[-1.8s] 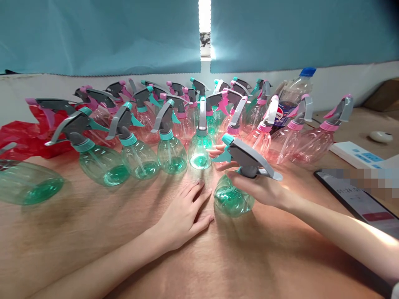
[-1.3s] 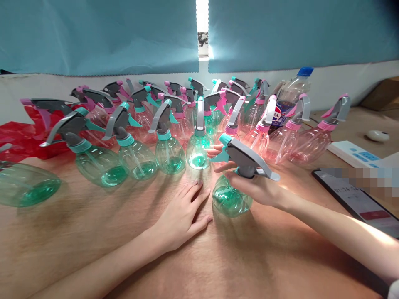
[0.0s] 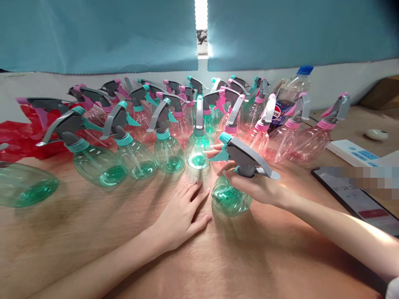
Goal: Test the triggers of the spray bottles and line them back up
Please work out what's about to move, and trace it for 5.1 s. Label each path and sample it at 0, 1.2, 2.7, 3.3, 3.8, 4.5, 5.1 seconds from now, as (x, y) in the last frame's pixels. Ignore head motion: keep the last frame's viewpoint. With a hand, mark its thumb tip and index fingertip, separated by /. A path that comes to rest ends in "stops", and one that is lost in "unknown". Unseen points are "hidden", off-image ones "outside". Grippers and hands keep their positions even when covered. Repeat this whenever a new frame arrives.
right hand: (228, 175)/(207, 159) (227, 174)/(217, 164) (227, 175)/(205, 157) (229, 176)/(204, 155) (231, 175)/(215, 161) (231, 177)/(210, 160) (228, 175)/(202, 150)

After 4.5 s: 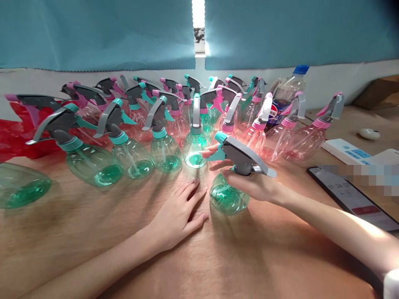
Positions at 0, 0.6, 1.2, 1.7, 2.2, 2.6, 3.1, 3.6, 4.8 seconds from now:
green spray bottle with grey and teal trigger: (233, 183) (233, 182) (233, 183) (233, 183) (233, 183) (233, 183) (233, 184) (233, 183) (61, 234)
right hand: (227, 175)/(207, 158) (224, 174)/(198, 149) (225, 174)/(199, 147) (224, 174)/(199, 147) (226, 174)/(201, 153) (227, 173)/(211, 162) (224, 174)/(207, 157) (221, 173)/(201, 153) outside

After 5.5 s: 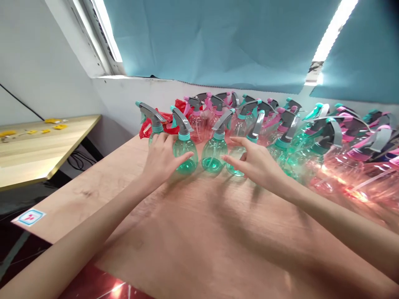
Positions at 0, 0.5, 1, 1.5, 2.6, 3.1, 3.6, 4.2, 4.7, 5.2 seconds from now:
green spray bottle with grey and teal trigger: (216, 146) (216, 146) (217, 156) (281, 195) outside outside outside outside outside outside
left hand: (190, 152)/(180, 141) (194, 149)/(184, 137) (205, 178)/(198, 156) (288, 240)/(268, 188) (386, 254)/(381, 200) (335, 235)/(325, 207) (336, 236)/(327, 206) (332, 236)/(325, 207) (335, 236)/(327, 209) (335, 236)/(327, 208)
right hand: (224, 156)/(229, 140) (208, 152)/(215, 137) (214, 163)/(223, 149) (302, 225)/(284, 191) outside/(396, 170) outside outside outside/(396, 162) outside/(398, 157) outside/(391, 163)

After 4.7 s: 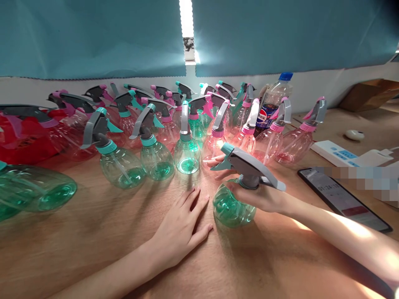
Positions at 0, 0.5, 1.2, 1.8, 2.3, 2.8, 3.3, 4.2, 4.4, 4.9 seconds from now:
right hand: (231, 185)/(206, 151) (229, 184)/(206, 158) (227, 185)/(205, 160) (231, 187)/(208, 161) (236, 187)/(229, 178) (236, 186)/(216, 172) (232, 184)/(212, 161) stops

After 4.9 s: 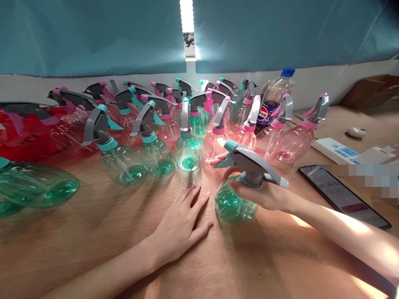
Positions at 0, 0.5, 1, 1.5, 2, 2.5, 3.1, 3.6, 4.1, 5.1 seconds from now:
right hand: (233, 181)/(211, 160) (234, 183)/(214, 165) (236, 184)/(227, 173) (232, 182)/(211, 154) (232, 183)/(209, 151) (231, 183)/(210, 152) (236, 185)/(211, 160) (236, 183)/(213, 159) (236, 183)/(228, 178) (233, 182)/(210, 150)

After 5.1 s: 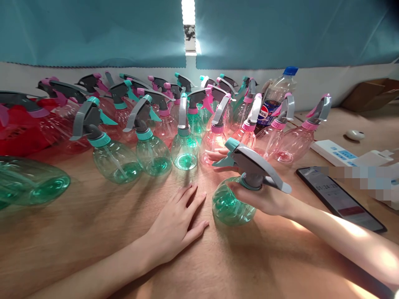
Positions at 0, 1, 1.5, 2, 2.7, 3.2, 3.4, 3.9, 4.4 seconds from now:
green spray bottle with grey and teal trigger: (239, 192) (239, 192) (239, 192) (240, 192) (241, 192) (239, 194) (239, 195) (218, 204) (84, 243)
right hand: (231, 183)/(208, 149) (230, 182)/(212, 153) (232, 182)/(210, 153) (234, 183)/(213, 156) (235, 184)/(214, 164) (230, 183)/(212, 159) (229, 182)/(211, 159) (204, 195)/(190, 166) (14, 266)/(32, 216)

